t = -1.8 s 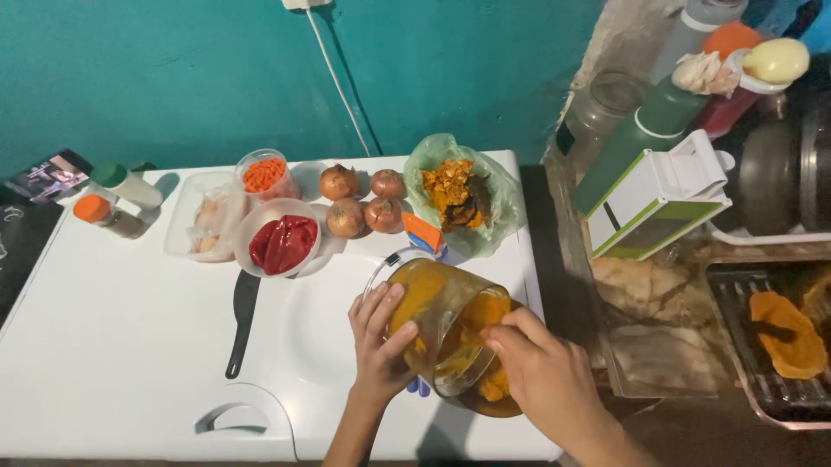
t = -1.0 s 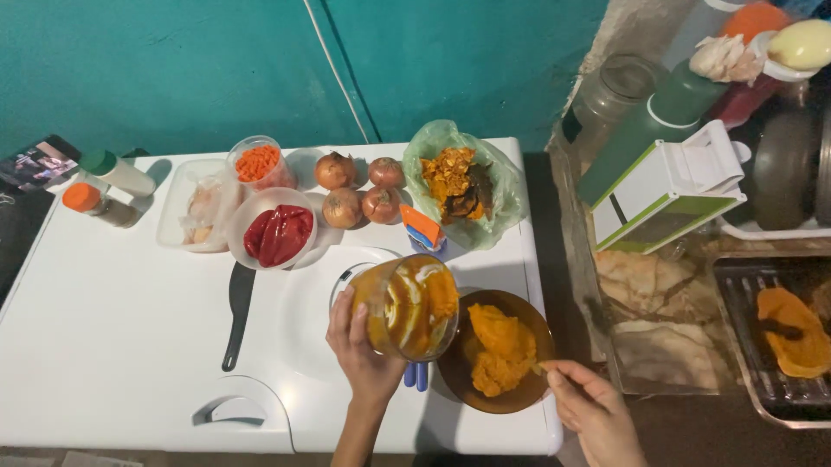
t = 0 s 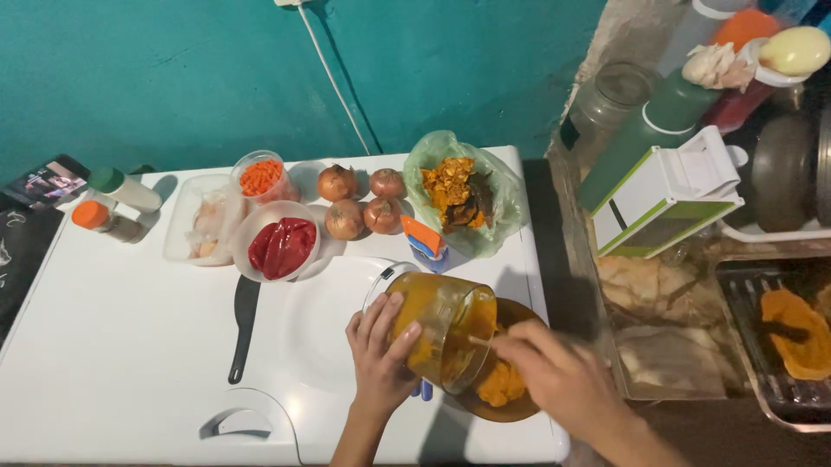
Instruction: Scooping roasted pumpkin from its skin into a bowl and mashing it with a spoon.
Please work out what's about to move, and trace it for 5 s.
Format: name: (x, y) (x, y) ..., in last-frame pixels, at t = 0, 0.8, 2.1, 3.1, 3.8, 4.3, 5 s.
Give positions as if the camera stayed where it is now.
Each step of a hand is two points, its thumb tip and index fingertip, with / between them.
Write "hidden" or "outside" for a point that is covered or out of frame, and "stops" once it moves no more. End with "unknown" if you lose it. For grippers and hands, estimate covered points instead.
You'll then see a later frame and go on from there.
clear glass blender jar: (439, 327) (432, 310) (426, 321) (444, 357) (440, 354) (423, 342) (424, 328)
metal spoon: (478, 341) (469, 360) (520, 337) hidden (457, 354) (453, 344) (449, 356)
left hand: (426, 347)/(418, 322) (433, 330)/(404, 313) (432, 364)/(391, 302) (439, 421)/(409, 315) (419, 408)/(419, 299) (428, 358)/(358, 324) (433, 344)/(359, 314)
right hand: (515, 359)/(501, 344) (497, 387)/(496, 372) (550, 346)/(534, 351) (476, 339)/(470, 329) (501, 382)/(490, 367) (499, 359)/(483, 338) (492, 399)/(468, 358)

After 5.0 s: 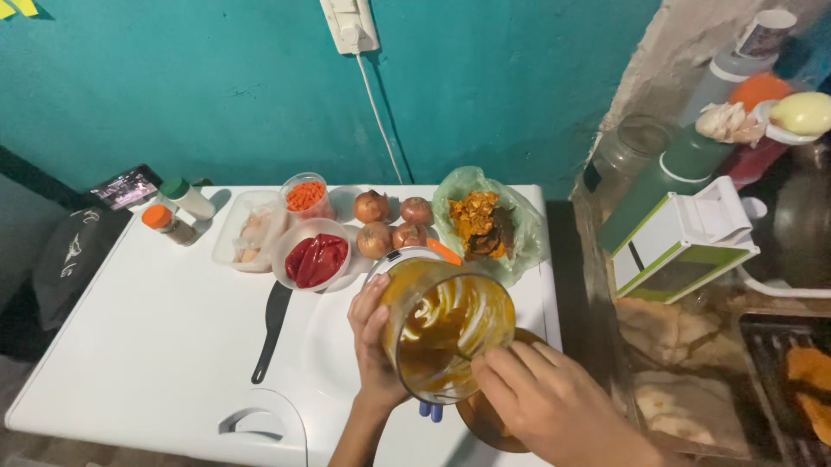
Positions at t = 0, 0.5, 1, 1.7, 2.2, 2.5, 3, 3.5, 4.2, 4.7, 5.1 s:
clear glass blender jar: (444, 331) (445, 331) (443, 335) (482, 319) (500, 336) (478, 337) (410, 390) (419, 386) stops
metal spoon: (465, 357) (467, 349) (467, 354) (509, 351) (534, 373) (544, 367) (531, 418) (527, 413) (533, 432) (530, 441) (537, 432)
left hand: (451, 350)/(388, 308) (448, 348)/(384, 309) (445, 345)/(381, 311) (477, 358)/(467, 287) (466, 355)/(501, 300) (455, 369)/(465, 313) (419, 439)/(365, 373) (432, 432)/(376, 367) (437, 430)/(383, 362) stops
right hand: (502, 401)/(483, 359) (516, 378)/(492, 348) (513, 391)/(495, 357) (532, 353)/(535, 353) (545, 373)/(543, 395) (573, 386)/(565, 403) (541, 437)/(552, 436) (541, 436)/(551, 435) (561, 454)/(556, 444) outside/(547, 449) (564, 456)/(553, 436)

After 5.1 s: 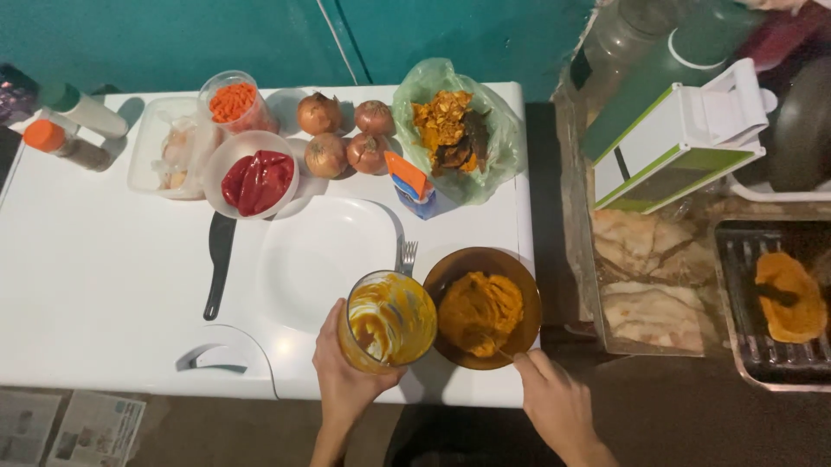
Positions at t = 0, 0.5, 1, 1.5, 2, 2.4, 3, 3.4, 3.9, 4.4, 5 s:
clear glass blender jar: (387, 322) (385, 317) (382, 316) (380, 312) (380, 312) (383, 310) (381, 307) stops
metal spoon: (504, 354) (505, 349) (496, 352) (500, 349) (510, 345) (517, 345) (524, 328) (527, 332) (521, 305) (493, 300) (500, 294)
left hand: (402, 364)/(337, 300) (402, 363)/(334, 301) (401, 360)/(331, 298) (401, 355)/(329, 295) (400, 356)/(329, 293) (403, 352)/(333, 289) (400, 353)/(329, 290) (398, 350)/(327, 288) (397, 354)/(326, 292) stops
right hand: (529, 374)/(519, 357) (532, 369)/(521, 350) (531, 383)/(506, 350) (533, 382)/(512, 352) (541, 382)/(525, 346) (541, 378)/(528, 342) (551, 370)/(539, 332) (556, 370)/(542, 334) (545, 342)/(536, 311) (513, 329)/(502, 300) (520, 328)/(508, 300)

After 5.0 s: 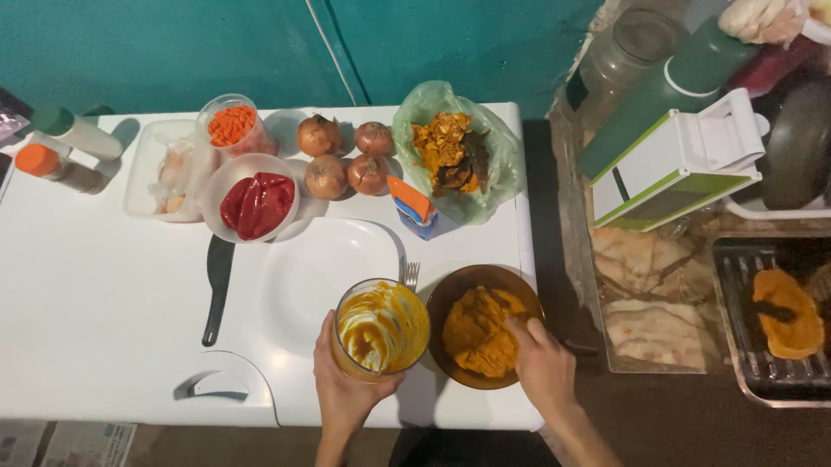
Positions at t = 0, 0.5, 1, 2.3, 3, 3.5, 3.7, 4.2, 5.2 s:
clear glass blender jar: (380, 328) (382, 327) (382, 324) (381, 321) (380, 319) (386, 322) (383, 322) (381, 323) (436, 348)
metal spoon: (504, 313) (485, 338) (485, 364) (506, 322) (516, 323) (511, 320) (512, 328) (497, 324) (453, 345)
left hand: (401, 375)/(326, 315) (405, 369)/(331, 308) (405, 366)/(331, 306) (404, 368)/(330, 307) (404, 367)/(330, 307) (409, 367)/(334, 304) (406, 368)/(331, 305) (405, 368)/(329, 306) (450, 367)/(373, 315)
right hand: (524, 346)/(512, 318) (506, 368)/(490, 336) (511, 392)/(493, 362) (528, 352)/(518, 327) (536, 353)/(526, 327) (532, 318)/(522, 320) (536, 327)/(524, 326) (521, 330)/(508, 327) (494, 377)/(469, 349)

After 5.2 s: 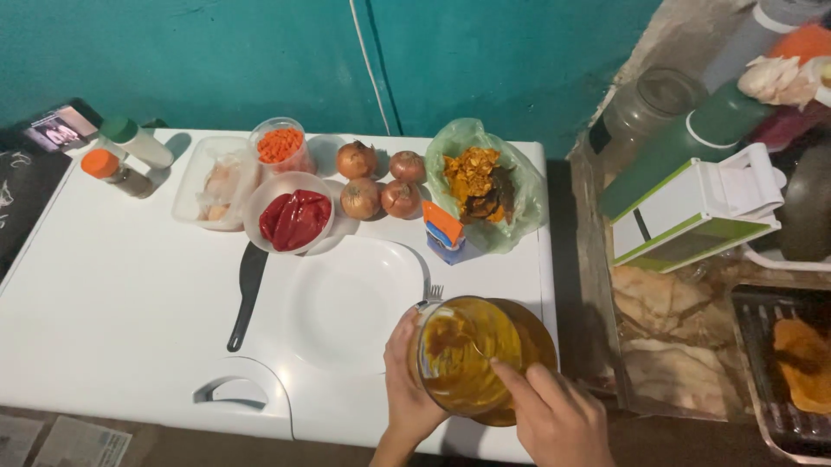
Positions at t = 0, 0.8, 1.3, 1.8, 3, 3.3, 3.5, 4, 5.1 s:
clear glass blender jar: (465, 355) (389, 340) (381, 344) (385, 339) (389, 343) (392, 342) (391, 345) (393, 349) (398, 348)
metal spoon: (482, 354) (524, 354) (499, 353) (504, 352) (515, 350) (511, 349) (508, 347) (512, 345) (520, 364)
left hand: (475, 377)/(409, 319) (418, 382)/(340, 327) (412, 383)/(333, 331) (416, 384)/(337, 331) (421, 383)/(342, 329) (422, 388)/(344, 331) stops
right hand: (519, 388)/(498, 358) (538, 372)/(536, 353) (513, 367)/(506, 353) (518, 362)/(512, 354) (532, 367)/(524, 350) (530, 373)/(520, 349) (529, 376)/(514, 346) (528, 372)/(523, 348) (545, 390)/(531, 366)

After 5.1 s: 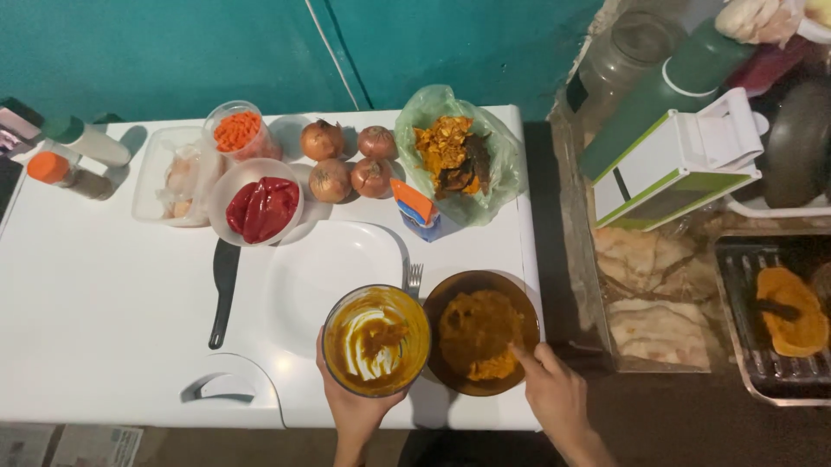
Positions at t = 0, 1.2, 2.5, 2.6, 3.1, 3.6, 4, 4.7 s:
metal spoon: (506, 342) (505, 341) (498, 337) (486, 342) (499, 339) (515, 341) (517, 331) (490, 356)
right hand: (532, 366)/(517, 343) (515, 349)/(520, 342) (510, 342)/(518, 340) (502, 348)/(512, 345) (509, 338)/(518, 336) (526, 344)/(537, 349) (530, 333)/(541, 341) (502, 358)/(510, 353)

